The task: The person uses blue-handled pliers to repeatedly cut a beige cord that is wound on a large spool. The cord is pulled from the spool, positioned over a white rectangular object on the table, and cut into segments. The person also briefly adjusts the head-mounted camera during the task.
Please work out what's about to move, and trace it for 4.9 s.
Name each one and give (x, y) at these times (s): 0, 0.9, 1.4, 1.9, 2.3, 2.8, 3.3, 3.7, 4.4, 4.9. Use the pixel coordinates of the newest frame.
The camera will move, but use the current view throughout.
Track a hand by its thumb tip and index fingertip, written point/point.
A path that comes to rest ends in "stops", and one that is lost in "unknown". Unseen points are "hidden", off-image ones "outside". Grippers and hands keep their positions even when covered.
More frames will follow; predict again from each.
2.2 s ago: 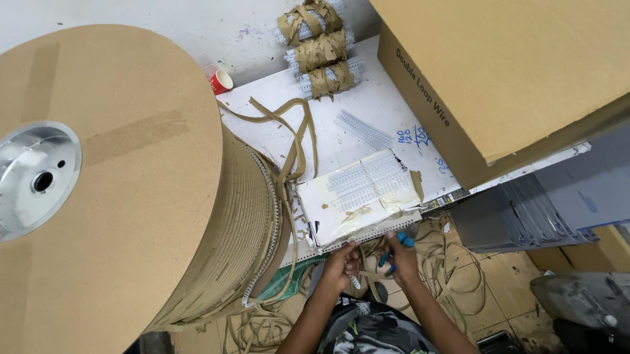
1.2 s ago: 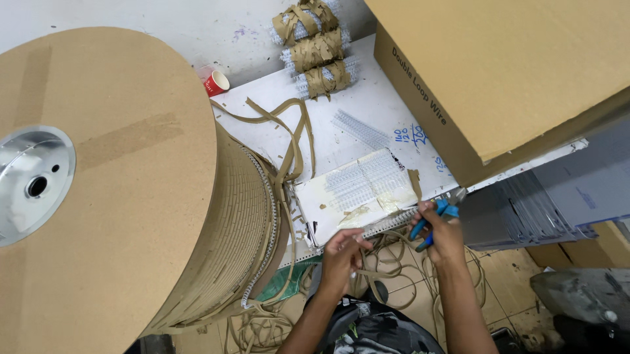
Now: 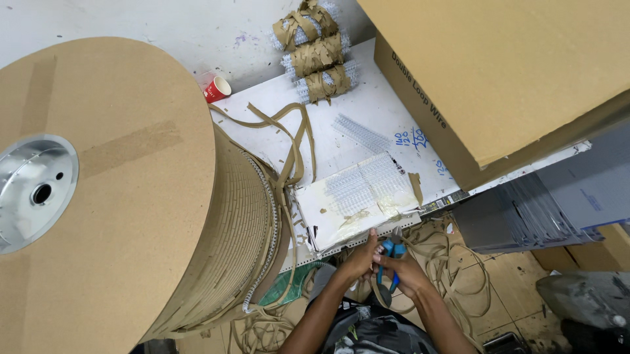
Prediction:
blue-handled pliers: (392, 252) (417, 236) (365, 259) (368, 265) (417, 235) (431, 228) (417, 201) (391, 254) (422, 233) (423, 231)
long white double-loop wire strand: (376, 258) (351, 253) (353, 287) (359, 286) (360, 283) (359, 291) (357, 273) (376, 267) (355, 252) (349, 253)
beige paper cord: (374, 287) (367, 279) (368, 284) (368, 287) (368, 287) (368, 287) (368, 287) (368, 287) (363, 273) (365, 275)
short white loop wire piece: hidden hidden hidden hidden (379, 239) (391, 244) (367, 211) hidden hidden hidden
left hand: (375, 229)/(383, 254) (347, 248)/(348, 265) (350, 251)/(350, 254) (355, 244)/(359, 252) (356, 249)/(354, 250) (367, 260)/(371, 256) (349, 225)/(344, 210) (373, 234)/(380, 242) (353, 266)/(347, 269) (345, 253)/(347, 257)
right hand: (373, 255)/(374, 249) (401, 223)/(408, 233) (366, 268)/(360, 255) (358, 272)/(366, 276) (405, 220)/(403, 231) (413, 223)/(413, 228) (401, 197)/(394, 196) (374, 264)/(380, 267) (405, 227)/(414, 230) (405, 225)/(413, 231)

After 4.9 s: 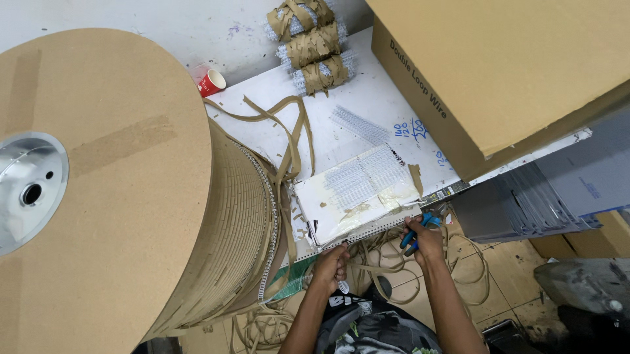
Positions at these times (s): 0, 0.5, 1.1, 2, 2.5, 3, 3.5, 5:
blue-handled pliers: (423, 222) (374, 251) (365, 255) (425, 228) (426, 200) (383, 244) (422, 224) (363, 256)
long white double-loop wire strand: (349, 246) (352, 282) (358, 280) (361, 281) (358, 266) (369, 259) (356, 246) (353, 279)
short white loop wire piece: hidden hidden hidden (386, 234) (367, 201) hidden hidden hidden
left hand: (346, 245)/(348, 250) (351, 242)/(356, 250) (355, 237)/(359, 244) (361, 242)/(361, 246) (345, 219)/(341, 205) (365, 220)/(376, 251) (355, 257)/(354, 265) (355, 237)/(355, 246)
right hand: (406, 216)/(414, 222) (372, 255)/(373, 247) (357, 261)/(368, 269) (408, 221)/(409, 226) (406, 199)/(402, 192) (366, 256)/(368, 253) (404, 219)/(409, 223) (357, 262)/(363, 270)

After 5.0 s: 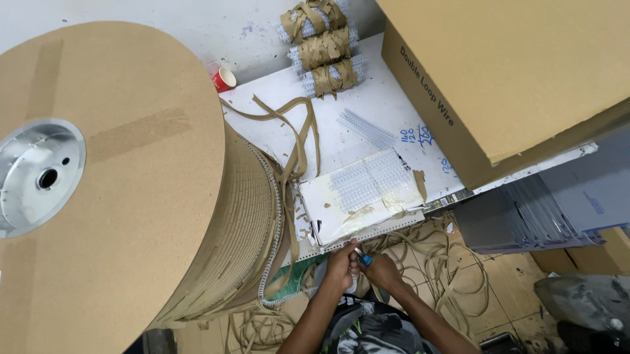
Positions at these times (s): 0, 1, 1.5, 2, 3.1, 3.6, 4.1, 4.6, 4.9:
blue-handled pliers: (364, 259) (429, 230) (428, 203) (386, 241) (399, 245) (367, 255) (405, 240) (430, 233) (438, 213)
long white double-loop wire strand: (352, 281) (361, 285) (359, 273) (365, 255) (342, 281) (348, 284) (353, 284) (353, 288) (356, 275)
beige paper cord: (374, 289) (374, 289) (374, 289) (374, 289) (371, 268) (373, 280) stops
short white loop wire piece: hidden (386, 237) (374, 208) hidden hidden hidden hidden hidden hidden
short white loop wire piece: hidden hidden hidden hidden hidden hidden (379, 236) (389, 240) (382, 219)
left hand: (357, 240)/(357, 248) (360, 247)/(363, 245) (353, 220)/(351, 206) (362, 225)/(377, 239) (349, 248)/(354, 257) (352, 247)/(355, 250) (359, 240)/(359, 248) (365, 250)/(369, 247) (361, 226)/(362, 216)
right hand: (358, 264)/(363, 272) (411, 223)/(411, 227) (412, 198)/(408, 198) (371, 251)/(376, 251) (386, 245)/(386, 254) (364, 262)/(365, 264) (390, 233)/(391, 244) (414, 227)/(413, 227) (419, 204)/(418, 206)

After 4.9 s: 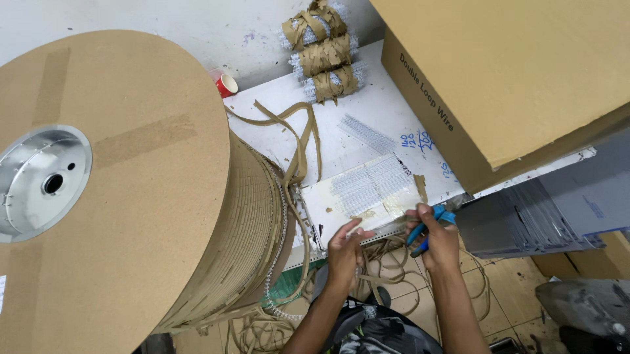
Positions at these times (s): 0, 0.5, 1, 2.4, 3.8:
blue-handled pliers: (438, 215) (389, 255) (392, 276) (391, 250) (336, 282)
long white double-loop wire strand: (357, 278) (369, 261) (376, 277) (374, 251) (303, 305)
bunch of cut white wire pieces: (371, 186) (371, 186) (378, 172) (378, 140) (363, 140)
left hand: (361, 229)/(362, 219) (374, 225)/(380, 223) (387, 185)/(369, 157) (367, 148)/(384, 129) (279, 286)/(282, 296)
right hand: (419, 207)/(418, 209) (371, 265)/(368, 258) (374, 276)/(369, 283) (372, 245)/(366, 254) (331, 292)/(324, 289)

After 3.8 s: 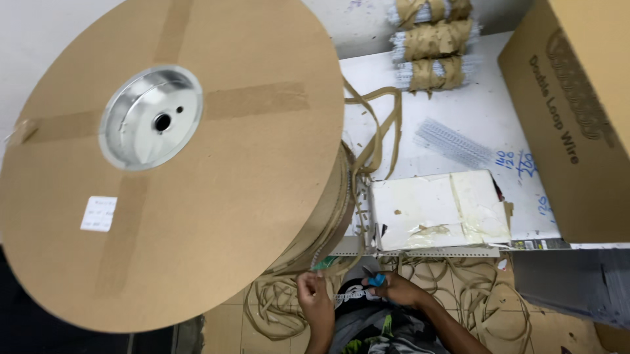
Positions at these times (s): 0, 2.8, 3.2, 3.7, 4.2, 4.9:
blue-handled pliers: (375, 280) (438, 309) (483, 313) (423, 307) (464, 267) (468, 262)
long white double-loop wire strand: (340, 295) (417, 305) (427, 316) (402, 270) (423, 263) (431, 260)
left hand: (321, 272)/(322, 282) (421, 348)/(415, 328) (415, 316)/(394, 282) (413, 281)/(415, 265) (417, 274)/(419, 286) (426, 266)/(424, 278)
right hand: (369, 290)/(362, 284) (439, 316)/(403, 279) (456, 298)/(451, 292) (407, 303)/(402, 290) (448, 259)/(445, 253) (451, 257)/(454, 246)

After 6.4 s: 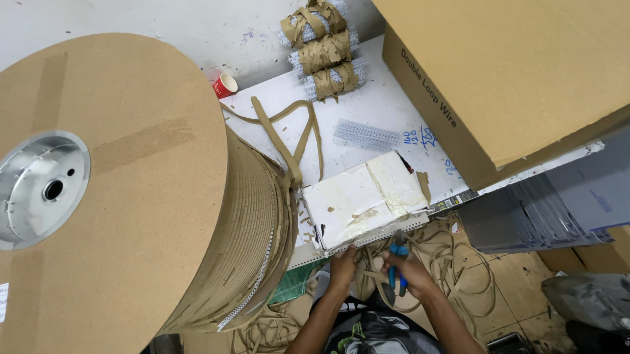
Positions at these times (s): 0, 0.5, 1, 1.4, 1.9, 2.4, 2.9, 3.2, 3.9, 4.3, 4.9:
blue-handled pliers: (399, 251) (368, 259) (369, 259) (398, 251) (423, 235) (433, 221) (384, 260) (419, 234) (428, 232) (371, 261) (372, 261)
long white double-loop wire strand: (352, 251) (355, 280) (360, 287) (362, 284) (365, 277) (359, 281) (367, 269) (365, 254) (353, 252) (352, 284) (359, 280)
beige paper cord: (372, 274) (375, 288) (375, 288) (375, 288) (375, 288) (375, 288) (375, 288) (370, 274) (373, 275) (371, 279) (375, 286)
short white loop wire piece: hidden hidden hidden (383, 237) (386, 236) (384, 230) (366, 187) stops
left hand: (353, 245)/(354, 260) (353, 250)/(355, 250) (358, 246)/(359, 252) (362, 244)/(358, 250) (360, 243)/(358, 246) (359, 240)/(355, 235) (368, 240)/(377, 269) (362, 273)/(361, 279) (349, 249)/(356, 259) (354, 254)/(358, 255) (361, 243)/(364, 251)
right hand: (385, 255)/(387, 257) (372, 269)/(364, 262) (363, 262)/(365, 271) (383, 245)/(384, 258) (411, 219)/(410, 229) (414, 216)/(415, 218) (366, 269)/(368, 271) (400, 228)/(403, 231) (411, 223)/(418, 232) (371, 267)/(371, 253) (365, 266)/(375, 274)

